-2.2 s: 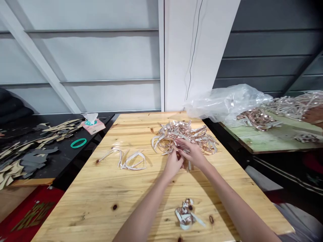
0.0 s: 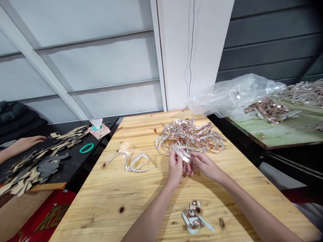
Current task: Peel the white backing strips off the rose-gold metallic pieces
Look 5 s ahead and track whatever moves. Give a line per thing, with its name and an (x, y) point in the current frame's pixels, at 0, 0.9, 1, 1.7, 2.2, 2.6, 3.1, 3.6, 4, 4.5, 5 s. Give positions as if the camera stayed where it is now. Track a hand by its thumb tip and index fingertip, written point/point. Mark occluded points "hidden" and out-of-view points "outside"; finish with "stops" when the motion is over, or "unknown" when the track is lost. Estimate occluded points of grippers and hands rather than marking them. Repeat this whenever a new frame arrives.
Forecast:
rose-gold metallic strip with white backing: (181, 154) (179, 156) (179, 158) (182, 164) (181, 164) (183, 161) (183, 165) (185, 166) (185, 166) (182, 152) (181, 154)
left hand: (184, 150)/(182, 155) (184, 151)/(184, 155) (183, 150)/(184, 154) (185, 152)/(186, 157) (183, 151)/(185, 156) (186, 152)/(185, 155) (185, 154)/(188, 153) (188, 155)/(190, 153) (185, 152)/(187, 155) (188, 156)/(188, 163) (190, 160)/(193, 168)
right hand: (188, 157)/(186, 164) (189, 156)/(186, 163) (188, 156)/(187, 164) (189, 155)/(189, 163) (189, 156)/(186, 162) (189, 155)/(186, 162) (190, 154)/(187, 153) (191, 153)/(191, 157) (191, 156)/(194, 160) (191, 160)/(192, 163) (191, 164)/(194, 166)

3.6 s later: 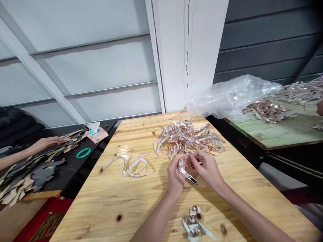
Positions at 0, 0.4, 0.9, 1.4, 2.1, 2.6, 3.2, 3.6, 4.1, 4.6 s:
rose-gold metallic strip with white backing: (184, 170) (184, 170) (181, 155) (179, 158) (182, 161) (179, 160) (179, 156) (179, 159) (184, 162) (183, 161)
left hand: (186, 158)/(189, 156) (184, 156)/(186, 158) (186, 160)/(187, 166) (189, 164)/(192, 172) (182, 160)/(187, 167) (181, 158)/(186, 166) (185, 160)/(188, 168) (185, 158)/(189, 170) (178, 153)/(181, 164) (183, 158)/(186, 167)
right hand: (189, 156)/(190, 160) (190, 159)/(193, 163) (190, 164)/(191, 166) (190, 168)/(193, 170) (194, 163)/(195, 168) (189, 159)/(190, 167) (191, 156)/(192, 164) (190, 159)/(192, 168) (192, 165)/(195, 174) (191, 157)/(193, 169)

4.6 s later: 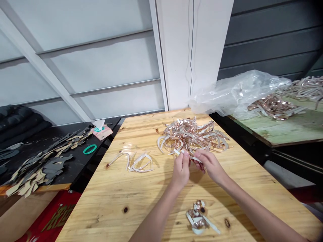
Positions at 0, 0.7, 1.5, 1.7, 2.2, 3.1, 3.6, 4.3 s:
rose-gold metallic strip with white backing: (188, 157) (186, 156) (189, 158) (189, 160) (191, 163) (184, 149) (185, 153) (191, 163)
left hand: (188, 153)/(190, 163) (185, 151)/(189, 162) (181, 147)/(182, 160) (179, 147)/(181, 160) (180, 149)/(179, 161) (190, 155)/(190, 159) (184, 151)/(187, 161) (183, 148)/(182, 163)
right hand: (195, 152)/(197, 164) (192, 158)/(196, 167) (196, 162)/(201, 172) (197, 164)/(203, 173) (204, 168)/(212, 173) (191, 156)/(194, 164) (191, 161)/(196, 170) (199, 167)/(203, 176)

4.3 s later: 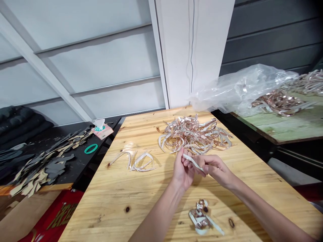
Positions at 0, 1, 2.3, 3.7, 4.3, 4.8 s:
rose-gold metallic strip with white backing: (193, 162) (198, 163) (184, 150) (195, 157) (203, 149) (204, 155)
left hand: (184, 147)/(183, 161) (193, 150)/(194, 162) (193, 152)/(194, 161) (189, 147)/(191, 159) (186, 145)/(187, 139) (198, 153)/(198, 157)
right hand: (202, 166)/(206, 176) (217, 168)/(224, 176) (192, 157)/(196, 165) (210, 155)/(215, 164) (211, 146)/(214, 153) (212, 148)/(216, 157)

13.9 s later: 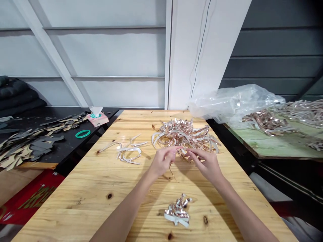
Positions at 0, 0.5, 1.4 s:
rose-gold metallic strip with white backing: (177, 153) (175, 165) (181, 170)
left hand: (175, 148)/(182, 147) (181, 152)/(186, 152) unknown
right hand: (190, 154)/(185, 152) (184, 158)/(176, 158) (185, 158)/(179, 161)

